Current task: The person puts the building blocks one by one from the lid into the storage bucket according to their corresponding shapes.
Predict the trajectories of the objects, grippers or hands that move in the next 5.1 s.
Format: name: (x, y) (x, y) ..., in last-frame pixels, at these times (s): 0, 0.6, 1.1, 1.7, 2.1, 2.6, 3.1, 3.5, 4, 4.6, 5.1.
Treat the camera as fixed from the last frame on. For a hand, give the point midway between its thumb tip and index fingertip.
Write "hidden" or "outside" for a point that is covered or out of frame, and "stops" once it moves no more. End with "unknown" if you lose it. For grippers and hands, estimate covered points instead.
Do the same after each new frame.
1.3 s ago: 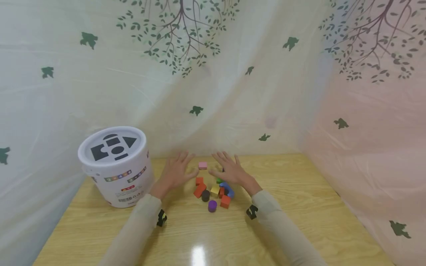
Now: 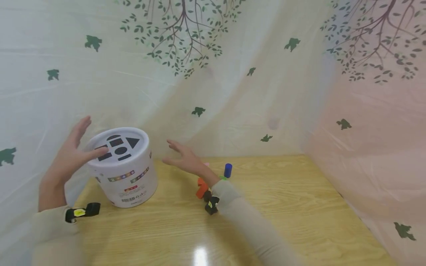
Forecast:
white shape-sorter bucket: (122, 168) (122, 168) (124, 167) (146, 165) (161, 163) (170, 164) stops
left hand: (100, 132) (93, 166) (99, 167) (125, 164) (142, 161) (150, 161) (148, 157) (143, 143) (153, 145) stops
right hand: (166, 149) (154, 160) (152, 162) (171, 161) (186, 160) (194, 161) (196, 160) (210, 157) (230, 162) (230, 166) (229, 168)

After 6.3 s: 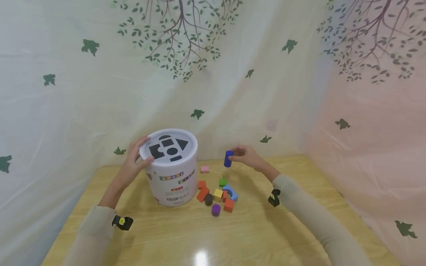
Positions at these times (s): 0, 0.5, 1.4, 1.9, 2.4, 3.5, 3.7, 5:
blue cylinder block: (228, 159) (227, 147) (186, 137) (175, 142) (171, 145) (170, 152) hidden hidden
right hand: (230, 156) (228, 144) (189, 134) (177, 138) (172, 140) (172, 147) (173, 147) (205, 174)

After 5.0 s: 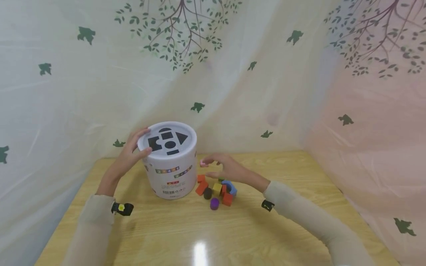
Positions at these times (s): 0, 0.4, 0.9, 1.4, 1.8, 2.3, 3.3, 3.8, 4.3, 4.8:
purple cylinder block: (214, 203) (214, 203) (215, 203) (215, 203) (213, 203) (213, 200) (213, 170) (213, 147) (207, 134) (190, 131)
right hand: (205, 168) (211, 192) (211, 203) (214, 204) (212, 205) (212, 201) (212, 170) (214, 145) (208, 132) (191, 130)

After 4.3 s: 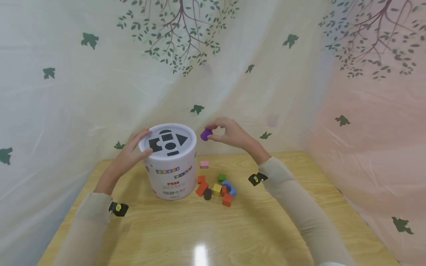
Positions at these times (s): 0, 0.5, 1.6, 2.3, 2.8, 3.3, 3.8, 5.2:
purple cylinder block: (206, 134) (189, 132) (172, 142) (171, 144) hidden hidden hidden hidden
right hand: (207, 133) (191, 131) (171, 142) (170, 145) (170, 145) (170, 145) (174, 142) (210, 162)

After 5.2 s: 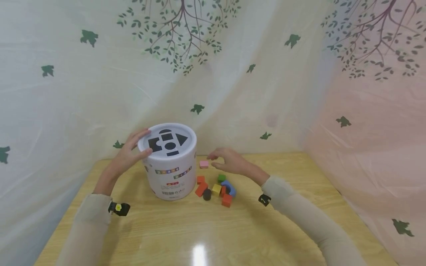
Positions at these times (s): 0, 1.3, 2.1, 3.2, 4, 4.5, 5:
dark brown cylinder block: (207, 194) (207, 194) (207, 194) (209, 189) (211, 183) (212, 173) (215, 155)
right hand: (210, 162) (207, 193) (207, 195) (209, 189) (210, 184) (212, 174) (215, 155)

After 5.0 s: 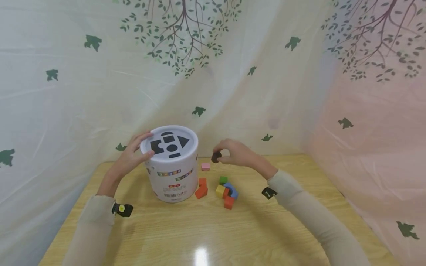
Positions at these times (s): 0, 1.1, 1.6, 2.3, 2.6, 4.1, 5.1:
dark brown cylinder block: (216, 157) (186, 132) (174, 140) (172, 143) hidden hidden hidden
right hand: (216, 157) (187, 130) (174, 137) (172, 143) (172, 142) (209, 151) (207, 163)

